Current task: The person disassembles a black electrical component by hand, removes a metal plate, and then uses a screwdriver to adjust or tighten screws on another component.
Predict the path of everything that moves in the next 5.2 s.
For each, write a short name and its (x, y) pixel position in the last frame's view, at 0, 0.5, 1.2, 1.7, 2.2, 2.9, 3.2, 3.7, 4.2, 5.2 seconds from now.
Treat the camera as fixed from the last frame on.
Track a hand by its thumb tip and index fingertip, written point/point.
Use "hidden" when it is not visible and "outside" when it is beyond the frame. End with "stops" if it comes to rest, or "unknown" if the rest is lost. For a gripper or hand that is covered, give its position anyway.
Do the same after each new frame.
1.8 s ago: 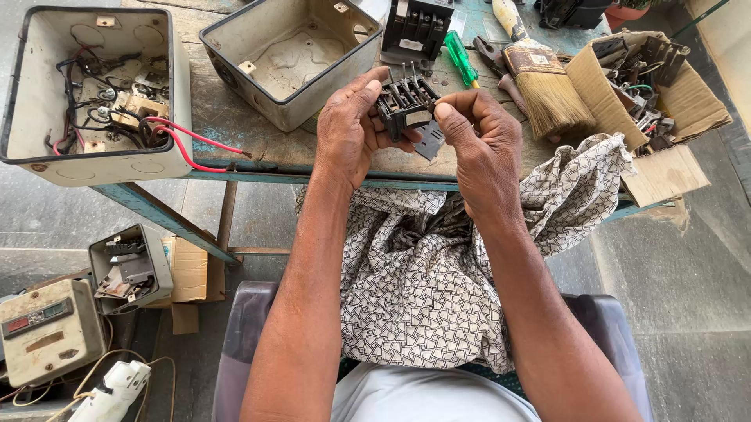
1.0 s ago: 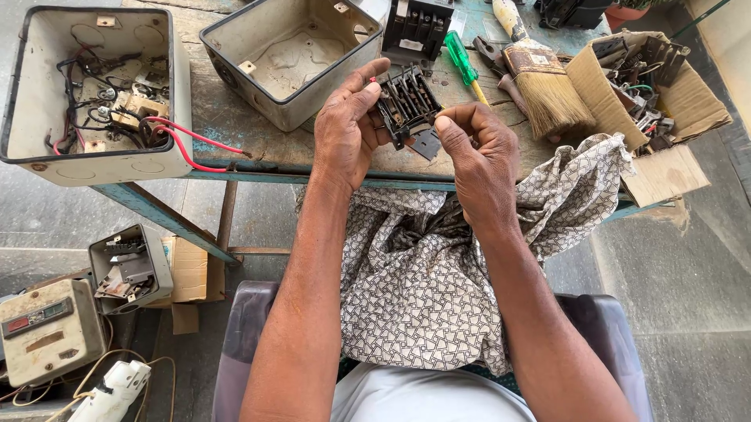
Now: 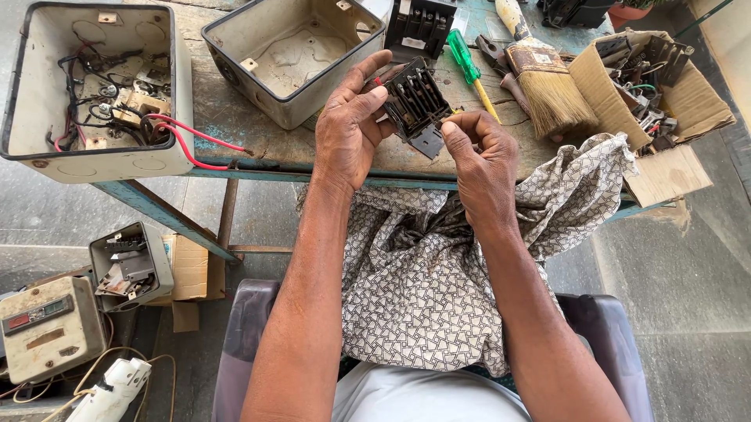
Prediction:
black relay block with red button: (413, 98) (414, 98) (414, 99) (415, 99) (431, 106) (375, 65) (372, 68) (376, 74) (373, 88) (372, 104)
small notched dark strip: hidden hidden hidden hidden hidden (398, 116) (398, 116) (398, 116) (397, 116) (420, 111)
left hand: (379, 91)/(383, 53) (383, 93)/(385, 54) (388, 100)/(387, 54) (390, 102)/(386, 53) (411, 128)/(435, 72) (367, 81)/(345, 28) (344, 80)/(328, 35) (345, 81)/(335, 39) (346, 85)/(338, 45) (346, 85)/(343, 49)
right hand: (445, 126)/(442, 127) (444, 126)/(443, 127) (442, 125)/(441, 127) (454, 125)/(456, 126) (456, 127)/(458, 130) (456, 129)/(457, 131) (452, 129)/(453, 132) (441, 136)/(445, 141) (400, 124)/(404, 112) (432, 114)/(432, 113)

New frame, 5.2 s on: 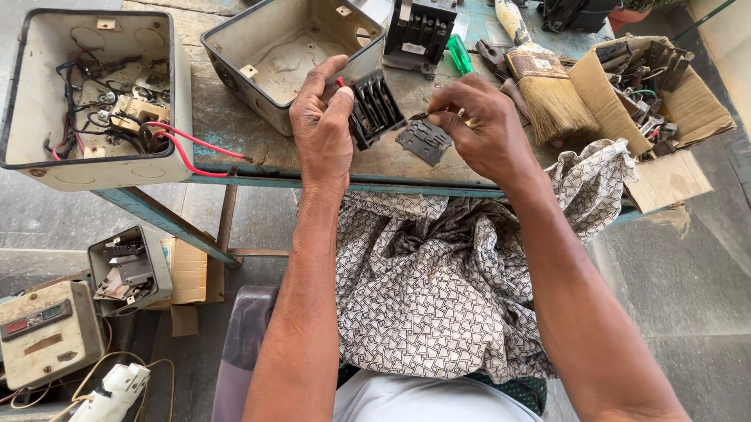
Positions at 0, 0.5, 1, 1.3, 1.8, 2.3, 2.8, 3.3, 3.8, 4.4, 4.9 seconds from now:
black relay block with red button: (372, 109) (392, 126) (390, 128) (389, 129) (391, 131) (389, 133) (390, 133) (389, 132) (393, 130) (394, 126) (396, 118)
small notched dark strip: (420, 116) (428, 130) (426, 134) (425, 136) (424, 138) (421, 141) stops
left hand: (346, 90)/(342, 54) (364, 98)/(363, 80) (374, 105)/(375, 82) (374, 107)/(379, 84) (374, 109)/(379, 87) (366, 104)/(376, 87) (372, 104)/(380, 84) (368, 101)/(375, 87) (367, 100)/(367, 83) (366, 102)/(358, 83) (389, 110)/(384, 120)
right hand: (432, 119)/(432, 117) (435, 134)/(439, 124) (432, 138)/(436, 129) (433, 140)/(437, 131) (431, 142)/(436, 134) (428, 148)/(432, 140) (425, 152)/(429, 144) (426, 153)/(430, 145) (427, 154)/(430, 146) (425, 152)/(430, 143) (433, 149)/(437, 139)

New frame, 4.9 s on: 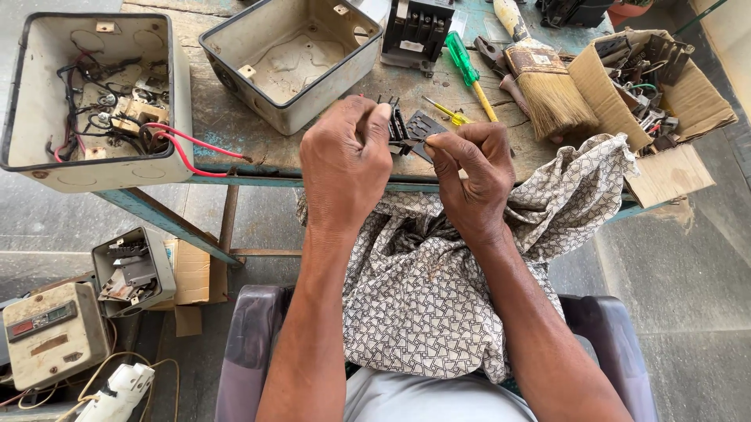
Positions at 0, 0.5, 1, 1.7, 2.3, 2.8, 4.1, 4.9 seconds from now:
small notched dark strip: (412, 142) (417, 146) (417, 144) (418, 147) (414, 148) (418, 153) (430, 163) (427, 159)
left hand: (381, 111)/(377, 121) (411, 131)/(412, 160) (410, 135)/(412, 162) (408, 145)/(420, 155) (407, 147)/(421, 159) (409, 151)/(420, 165) (410, 156)/(418, 171) (404, 155)/(414, 169)
right hand: (427, 149)/(431, 139) (422, 154)/(428, 142) (432, 143)/(422, 133) (426, 142)/(426, 132) (419, 156)/(420, 140) (428, 147)/(425, 142) (467, 131)/(462, 134) (474, 143)/(460, 128)

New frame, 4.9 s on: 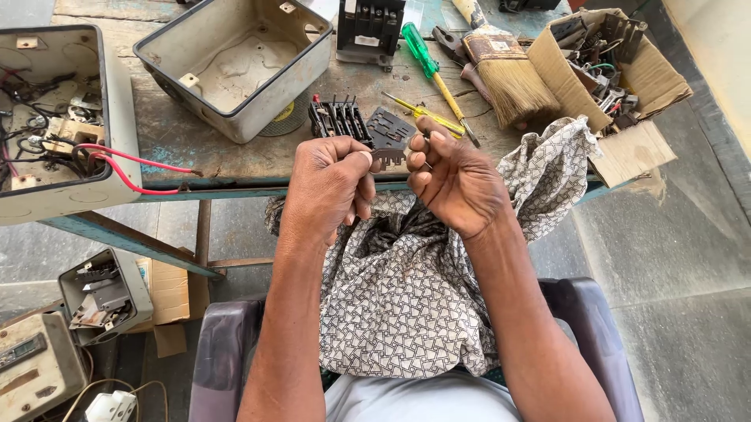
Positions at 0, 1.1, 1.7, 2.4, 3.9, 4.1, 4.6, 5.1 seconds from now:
left hand: (365, 153)/(377, 167) (363, 149)/(374, 164) (363, 149)/(375, 163) (361, 150)/(373, 163) (362, 151)/(375, 162) (362, 150)/(374, 159) (370, 149)/(383, 158) (374, 151)/(380, 150)
right hand: (436, 135)/(422, 120) (447, 139)/(435, 130) (435, 146)/(424, 137) (428, 154)/(418, 132) (438, 118)/(436, 105) (454, 90)/(454, 75) (402, 151)/(389, 147) (409, 148)/(399, 149)

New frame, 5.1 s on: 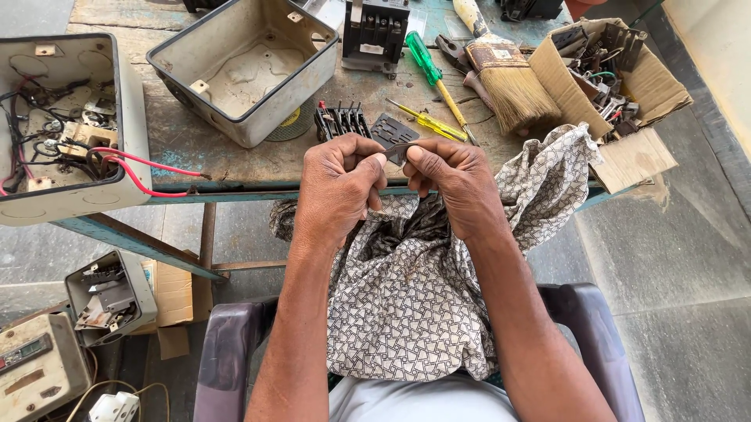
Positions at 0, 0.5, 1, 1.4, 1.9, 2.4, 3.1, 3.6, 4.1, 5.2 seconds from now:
small notched dark strip: (395, 154) (393, 153) (372, 87) (374, 88) (384, 89) (377, 91) (375, 84) (384, 79) stops
left hand: (381, 157)/(387, 155) (378, 155)/(388, 156) (272, 9)/(282, 4) outside (199, 0)/outside outside outside (334, 14)/outside (333, 15)/outside (332, 45)/outside
right hand: (415, 153)/(405, 154) (409, 157)/(402, 148) (389, 87)/(384, 83) (391, 88)/(386, 84) (402, 89)/(396, 83) (394, 91)/(389, 88) (392, 85)/(386, 84) (398, 84)/(397, 80) stops

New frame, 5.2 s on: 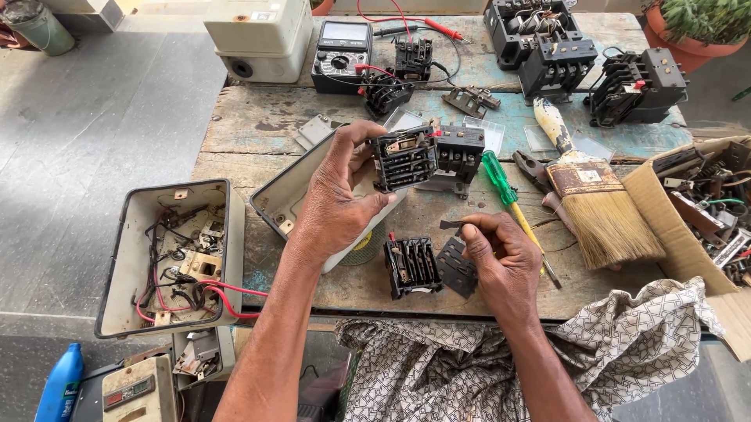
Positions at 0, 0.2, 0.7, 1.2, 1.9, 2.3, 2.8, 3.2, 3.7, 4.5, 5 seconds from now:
small notched dark strip: (452, 224) (451, 224) (455, 224) (476, 223) (472, 225) stops
black relay block with copper contacts: (405, 158) (407, 162) (419, 175) (445, 199) (450, 211) (450, 212) (441, 201) (424, 189) (384, 139) (409, 121) (411, 126)
left hand: (398, 202)/(384, 136) (397, 203)/(389, 136) (404, 209)/(409, 146) (435, 239)/(423, 173) (442, 248)/(431, 185) (445, 248)/(433, 185) (438, 240)/(424, 175) (425, 224)/(399, 161) (385, 174)/(355, 115) (414, 136)/(389, 111) (378, 106)/(367, 92)
right hand: (464, 230)/(463, 222) (465, 231)/(464, 224) (467, 232)/(466, 225) (494, 228)/(490, 223) (489, 229)/(485, 224) stops

